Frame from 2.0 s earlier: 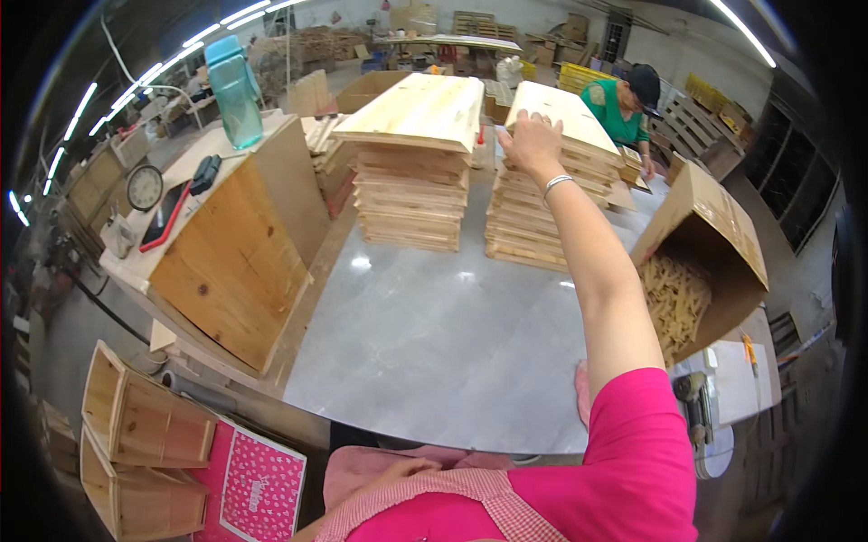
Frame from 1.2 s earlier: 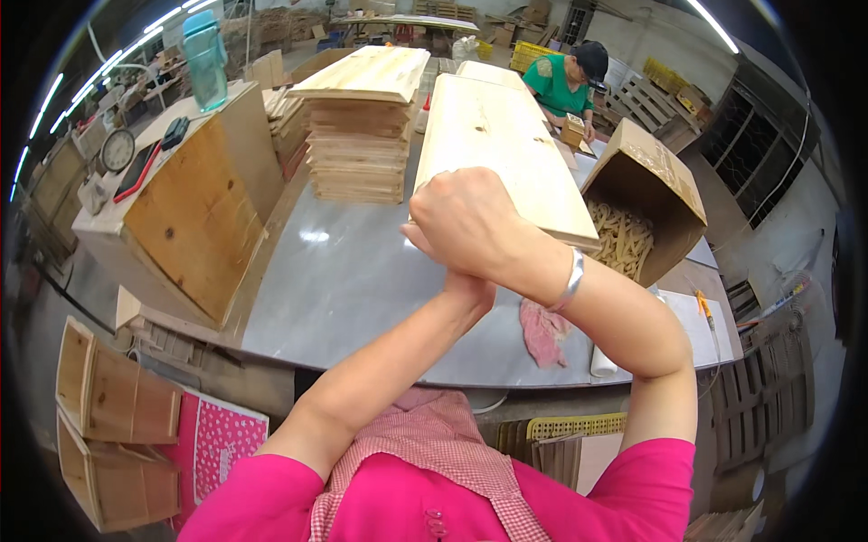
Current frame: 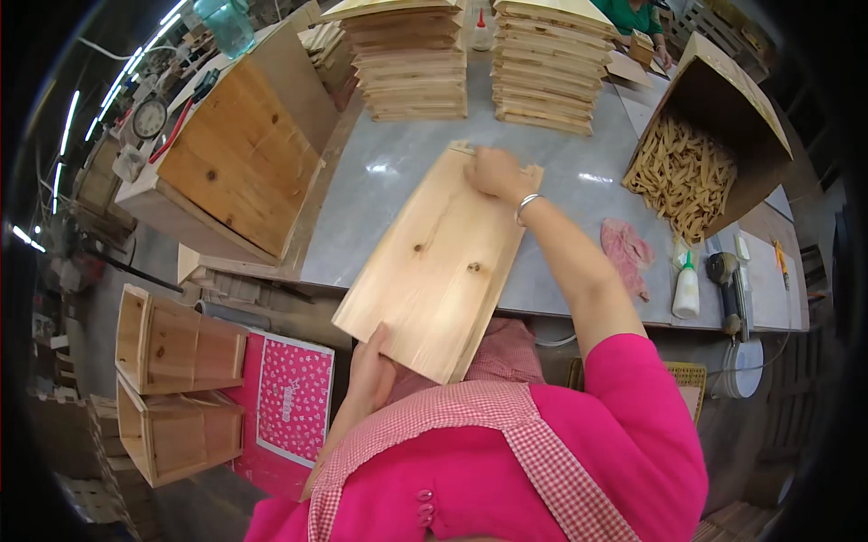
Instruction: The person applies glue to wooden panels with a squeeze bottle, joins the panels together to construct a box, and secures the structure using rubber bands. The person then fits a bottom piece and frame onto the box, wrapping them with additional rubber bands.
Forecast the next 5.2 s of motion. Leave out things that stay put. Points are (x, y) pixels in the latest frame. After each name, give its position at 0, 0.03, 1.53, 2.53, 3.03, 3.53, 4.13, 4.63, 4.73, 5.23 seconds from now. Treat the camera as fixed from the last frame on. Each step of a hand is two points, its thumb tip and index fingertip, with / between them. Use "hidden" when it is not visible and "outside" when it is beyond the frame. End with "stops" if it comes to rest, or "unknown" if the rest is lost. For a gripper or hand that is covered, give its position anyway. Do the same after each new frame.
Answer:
pale wooden panel with two knots: (437, 260) (431, 260) (381, 327) (499, 259) stops
striped knotty wooden panel: (488, 309) (488, 306) (405, 214) (450, 215) (450, 224) (450, 225) (473, 257) stops
wooden panel with dark streak: (393, 4) (393, 4) (393, 4) (393, 4) (393, 4) (393, 4) (393, 4) outside (370, 46) (388, 232)
left hand: (379, 328)/(382, 320) (374, 333)/(374, 322) (353, 270)/(356, 254) (395, 297)/(395, 309) (383, 314)/(376, 313) (387, 316)/(382, 312) (370, 80)/(377, 96) (316, 20)/(328, 19) (280, 99)/(298, 85) (323, 320)/(331, 291)
right hand: (469, 167)/(478, 157) (461, 165)/(471, 153) (591, 229)/(593, 217) (498, 149)/(509, 143) (492, 161)/(502, 156) (493, 160)/(503, 152) (496, 168)/(507, 152) (500, 171)/(510, 156) (502, 167)/(508, 157) (529, 123)/(514, 144)

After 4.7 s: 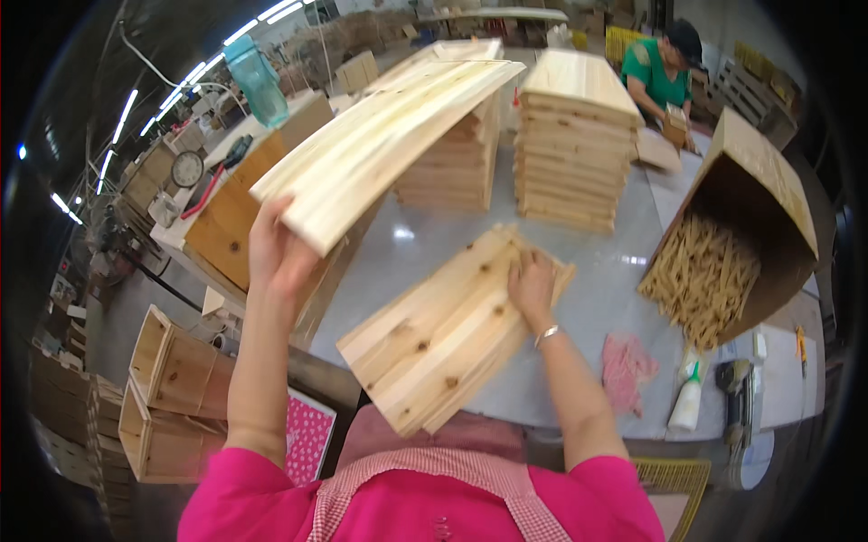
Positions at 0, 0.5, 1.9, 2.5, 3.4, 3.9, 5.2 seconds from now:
wooden panel with dark streak: (380, 142) (392, 322) (452, 352) stops
pale wooden panel with cross brace: (454, 53) (454, 53) (454, 53) (425, 66) (392, 95) (341, 275) (389, 352)
left hand: (288, 197)/(310, 177) (320, 392)/(333, 364) (379, 199)/(367, 173) (424, 118)/(421, 98) (399, 122)/(407, 100) (247, 289)/(265, 277) (326, 370)/(333, 369)
right hand: (514, 263)/(522, 252) (546, 217)/(531, 236) (506, 266)/(526, 265) (504, 264)/(526, 262) (503, 261)/(527, 265) (517, 245)/(527, 250) (508, 257)/(520, 252)

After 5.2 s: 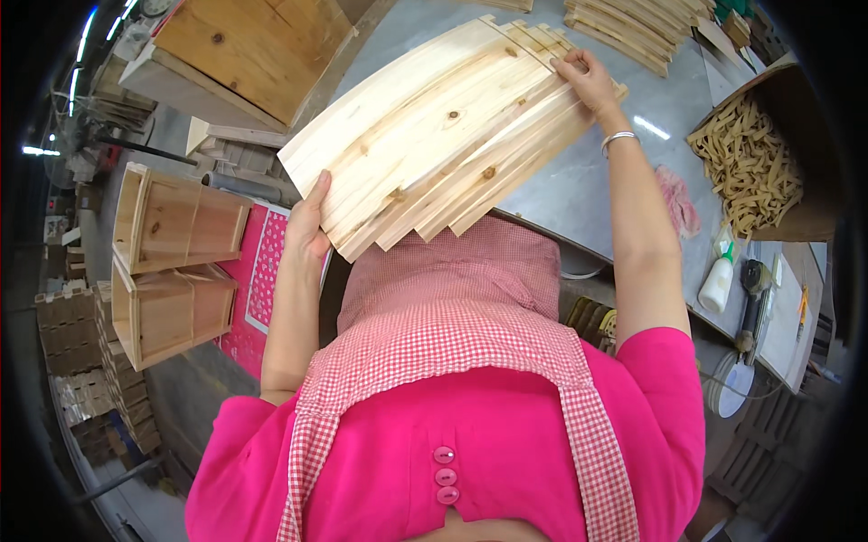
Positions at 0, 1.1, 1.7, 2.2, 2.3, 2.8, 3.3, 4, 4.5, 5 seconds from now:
white glue bottle with green nozzle: (717, 280) (717, 280) (723, 274) (721, 200) (682, 137) (602, 52) (647, 86) (626, 76) (558, 35) (617, 79)
left hand: (327, 173)/(336, 175) (487, 95)/(493, 71) (460, 84)/(473, 65) (460, 87)/(471, 67) stops
right hand: (552, 63)/(564, 65) (577, 77)/(584, 72) (711, 271)/(734, 286) (716, 209)/(728, 220) (683, 146)/(698, 155) (596, 52)/(621, 56) (642, 86)/(662, 92) (621, 80)/(643, 77) (556, 36)/(583, 39) (616, 78)/(639, 84)

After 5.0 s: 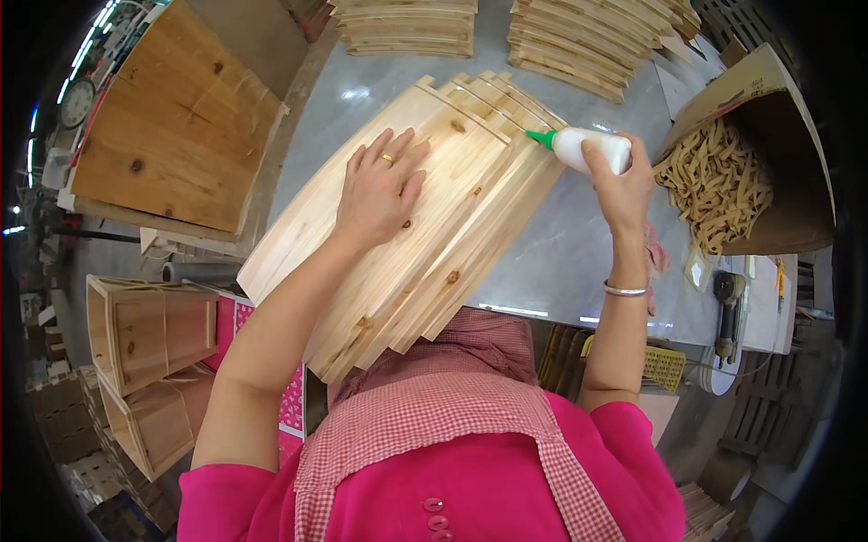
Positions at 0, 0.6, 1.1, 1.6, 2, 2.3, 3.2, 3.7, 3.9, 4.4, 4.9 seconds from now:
white glue bottle with green nozzle: (587, 149) (490, 100) (586, 194) (575, 204) (496, 294) (412, 381) (604, 211) (591, 201) (547, 262) (442, 372) (529, 289)
right hand: (584, 142)/(607, 139) (485, 102)/(515, 88) (594, 188)/(603, 189) (580, 197)/(588, 201) (505, 287)/(524, 271) (420, 378)/(438, 346) (615, 211)/(613, 215) (598, 197)/(601, 203) (558, 256)/(569, 251) (445, 374)/(466, 345) (540, 290)/(549, 275)

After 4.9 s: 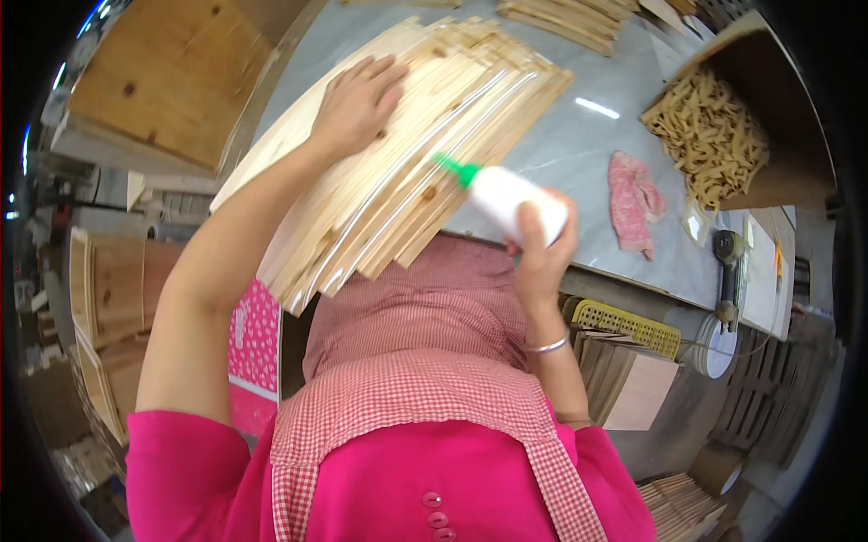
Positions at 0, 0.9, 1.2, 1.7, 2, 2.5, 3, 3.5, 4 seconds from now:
pale wooden panel with two knots: (495, 146) (495, 146) (495, 146) (495, 146) (495, 146) (480, 171) (492, 151) (493, 152) (478, 166)
striped knotty wooden panel: (442, 179) (442, 179) (442, 179) (442, 179) (442, 179) (450, 166) (454, 145) (457, 145) (444, 152)
wooden panel with dark streak: (414, 173) (414, 173) (414, 173) (414, 173) (414, 173) (413, 164) (408, 147) (407, 150) (394, 153)
pale wooden panel with cross brace: (350, 160) (350, 160) (350, 160) (350, 160) (350, 160) (340, 148) (340, 137) (336, 143) (318, 157)
white glue bottle with green nozzle: (513, 202) (576, 152) (527, 210) (463, 275) (455, 275) (600, 171) (618, 110) (603, 131) (505, 261)
left hand: (394, 91)/(400, 68) (395, 92)/(400, 70) (399, 88)/(404, 65) (402, 87)/(401, 66) (215, 111)/(219, 107) (322, 255)/(359, 242) (297, 250)/(336, 237) (297, 247)/(335, 235) (306, 232)/(348, 219)
right hand: (525, 206)/(535, 196) (586, 144)/(594, 154) (535, 208)/(554, 204) (463, 283)/(489, 258) (464, 280)/(482, 256) (618, 176)/(613, 177) (627, 106)/(630, 123) (609, 127)/(621, 137) (511, 262)/(535, 238)

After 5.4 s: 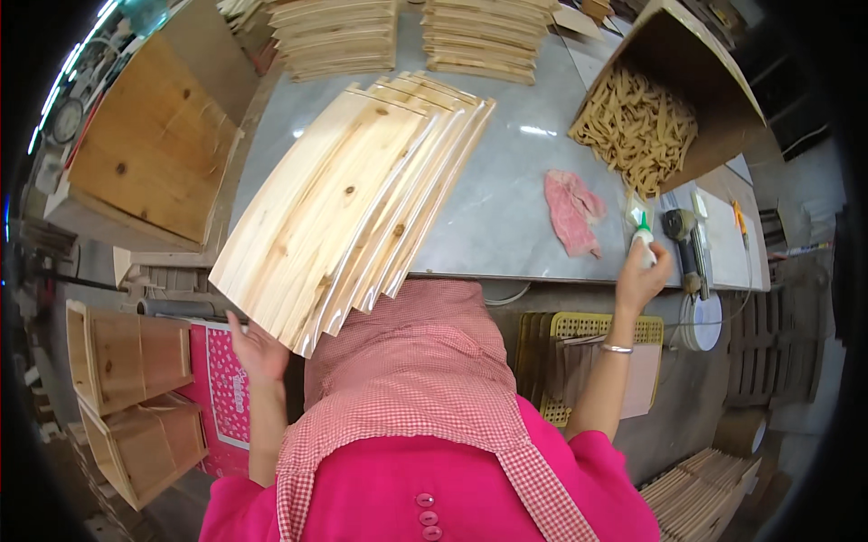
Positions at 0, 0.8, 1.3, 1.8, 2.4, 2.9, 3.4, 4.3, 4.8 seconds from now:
pale wooden panel with two knots: (437, 206) (437, 206) (437, 206) (437, 206) (437, 206) (437, 206) (402, 179) (415, 188) (422, 192)
striped knotty wooden panel: (414, 205) (414, 205) (414, 205) (414, 205) (379, 172) (286, 172) hidden hidden (247, 175)
wooden panel with dark streak: (388, 209) (385, 176) outside outside outside outside hidden hidden hidden
pale wooden panel with cross brace: (315, 214) (262, 165) (216, 164) (255, 166) (241, 189) (206, 200) (249, 197) (293, 175) (318, 174)
left hand: (235, 306)/(263, 284) (194, 299)/(212, 252) (175, 333)/(193, 278) (206, 310)/(224, 257) (199, 317)/(219, 269) (183, 345)/(195, 298) (202, 334)/(221, 285) (297, 267)/(282, 246) (322, 279)/(315, 264)
right hand: (636, 240)/(649, 246) (286, 288)/(276, 248) (673, 40)/outside outside (323, 271)/(317, 234) (244, 290)/(226, 265) (398, 281)/(376, 245) unknown

